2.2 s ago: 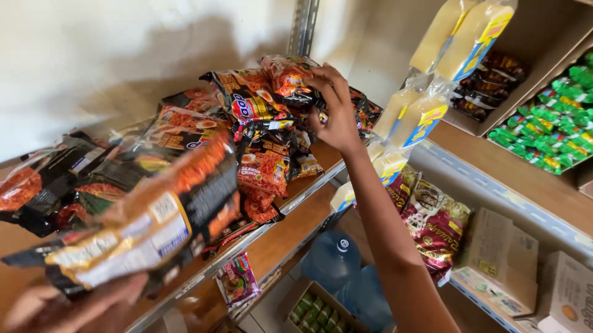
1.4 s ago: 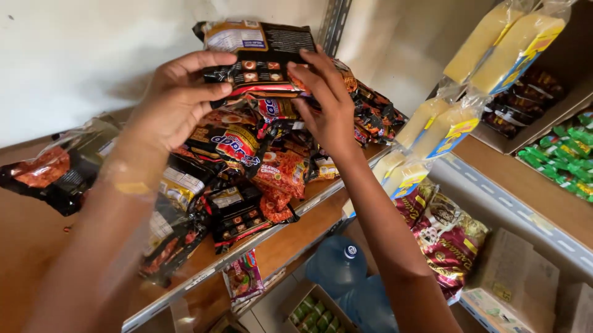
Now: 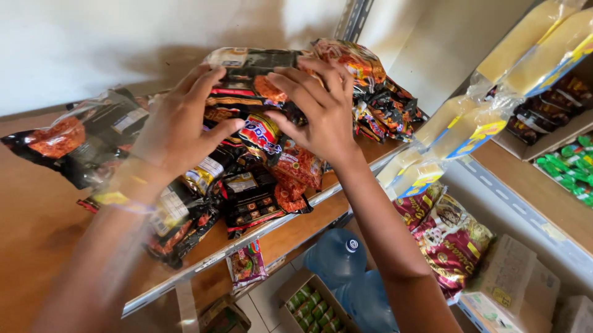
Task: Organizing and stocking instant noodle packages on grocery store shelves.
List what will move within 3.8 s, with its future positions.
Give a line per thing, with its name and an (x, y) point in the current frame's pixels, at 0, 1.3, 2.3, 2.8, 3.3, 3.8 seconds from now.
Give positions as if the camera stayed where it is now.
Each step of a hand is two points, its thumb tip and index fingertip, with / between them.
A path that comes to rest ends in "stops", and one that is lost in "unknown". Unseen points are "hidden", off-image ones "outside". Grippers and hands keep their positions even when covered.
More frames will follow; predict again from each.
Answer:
black and orange noodle packet: (252, 74) (300, 70) (300, 70) hidden hidden hidden
red and white checked cloth: hidden outside outside outside outside (470, 325)
left hand: (240, 122)/(219, 69) outside outside outside outside/(380, 328) outside
right hand: (265, 112)/(273, 76) outside outside outside outside (444, 314)/(458, 295)

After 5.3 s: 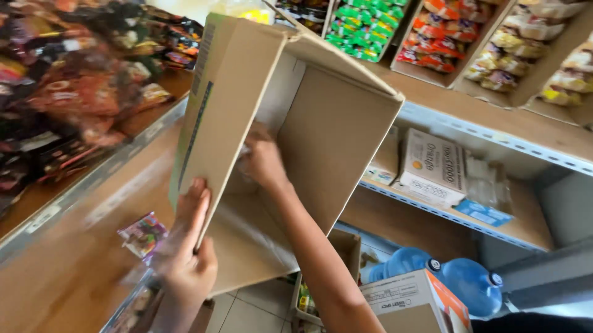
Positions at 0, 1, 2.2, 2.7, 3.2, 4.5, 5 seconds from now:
red and white checked cloth: (245, 159) (303, 179) (294, 234) (264, 209) (385, 222) outside outside
open cardboard box with green print: (283, 157) (301, 139) (322, 188) (323, 176) (283, 153) hidden hidden
left hand: (197, 227)/(202, 190) (223, 192)/(227, 164) (238, 215)/(248, 185) (239, 212)/(256, 188) (213, 205)/(223, 173) unknown
right hand: (252, 147)/(240, 123) (290, 192)/(287, 182) (295, 222)/(285, 211) (270, 209)/(265, 195) (373, 242)/(382, 238) outside outside

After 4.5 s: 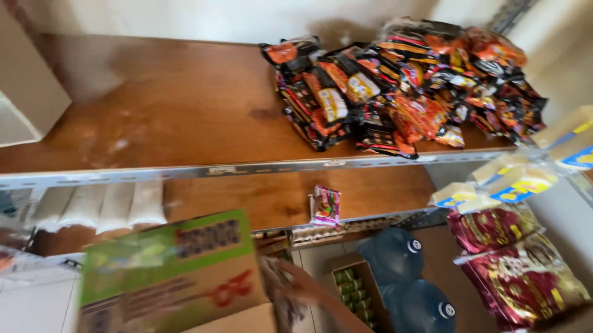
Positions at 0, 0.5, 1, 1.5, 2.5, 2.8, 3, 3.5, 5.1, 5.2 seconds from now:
red and white checked cloth: (281, 289) (243, 193) (239, 197) (234, 202) (234, 202) (234, 202) (234, 202) (234, 202) (260, 224) (255, 217)
open cardboard box with green print: hidden hidden (159, 188) (188, 108) (153, 67) (131, 63) (129, 56) (121, 31) (185, 127) (185, 127)
right hand: (281, 285)/(280, 266) (229, 217)/(232, 187) (305, 310)/(297, 273) (271, 181)/(273, 176) (234, 90)/(232, 75) (228, 72)/(225, 52) (233, 48)/(233, 43) (207, 34)/(217, 16) (229, 222)/(233, 213) (233, 221)/(235, 219)

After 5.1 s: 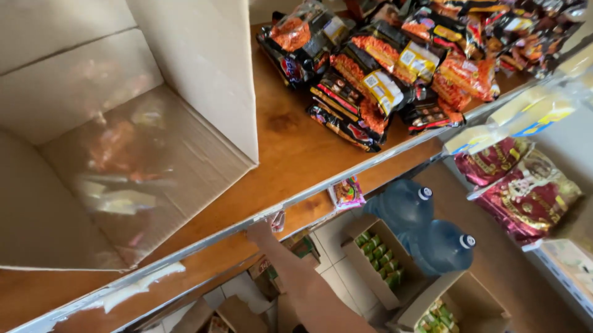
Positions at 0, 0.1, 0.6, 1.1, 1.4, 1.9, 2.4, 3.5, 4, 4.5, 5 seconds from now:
red and white checked cloth: (275, 221) (271, 217) (344, 276) (405, 286) (462, 309) (493, 303) (511, 270) (552, 320) (502, 305) (470, 271) (539, 304)
right hand: (244, 229)/(244, 217) (250, 229)/(250, 225) (383, 326)/(377, 276) (462, 299)/(466, 279) (517, 308)/(531, 295) (542, 294)/(545, 279) outside outside outside outside (565, 308)/outside

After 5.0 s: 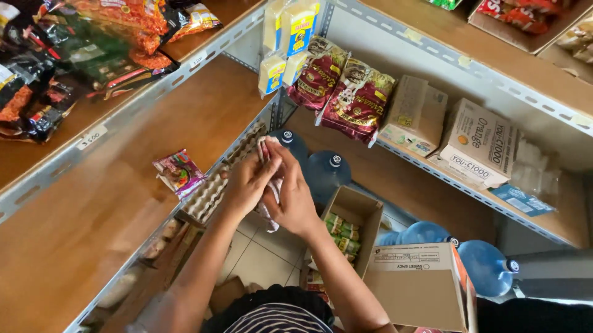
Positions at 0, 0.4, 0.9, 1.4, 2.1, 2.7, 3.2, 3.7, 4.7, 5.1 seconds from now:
red and white checked cloth: (271, 185) (262, 192) (263, 194) (280, 180) (287, 174) (343, 113) (310, 151) (305, 146) (271, 207) (254, 200)
left hand: (273, 155)/(275, 164) (267, 164)/(274, 164) (197, 160)/(204, 158) (270, 131)/(273, 148) (275, 175)/(273, 120) (292, 219)/(299, 189) (278, 206)/(265, 144) (279, 177)/(285, 171) (234, 163)/(254, 151) (235, 190)/(241, 185)
right hand: (271, 180)/(278, 144) (290, 189)/(286, 147) (349, 188)/(352, 179) (297, 132)/(302, 122) (314, 141)/(312, 127) (400, 38)/(405, 18) (335, 110)/(313, 97) (339, 61)/(329, 52) (275, 180)/(276, 160) (252, 160)/(252, 143)

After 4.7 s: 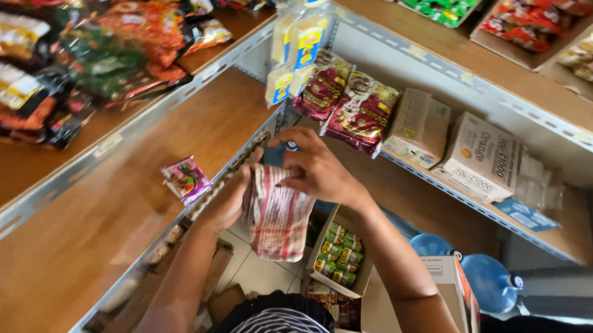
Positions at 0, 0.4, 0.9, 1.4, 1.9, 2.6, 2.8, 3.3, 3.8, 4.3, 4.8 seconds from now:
black and orange noodle packet: hidden hidden hidden hidden outside outside outside (28, 134) (58, 215) outside (90, 232)
red and white checked cloth: (278, 211) (261, 204) (224, 224) (176, 229) (162, 212) (201, 195) (210, 191) (231, 182) (44, 288) (131, 271) (82, 282)
left hand: (243, 168)/(262, 156) (243, 193)/(248, 189) (214, 227)/(203, 184) (159, 236)/(178, 219) (149, 214)/(148, 188) outside outside (0, 151)/(40, 106) (34, 228)/(95, 206) outside/(33, 207) (71, 262)/(126, 229)
right hand: (284, 185)/(286, 165) (261, 165)/(262, 148) (234, 219)/(221, 199) (187, 229)/(185, 211) (164, 230)/(178, 184) unknown

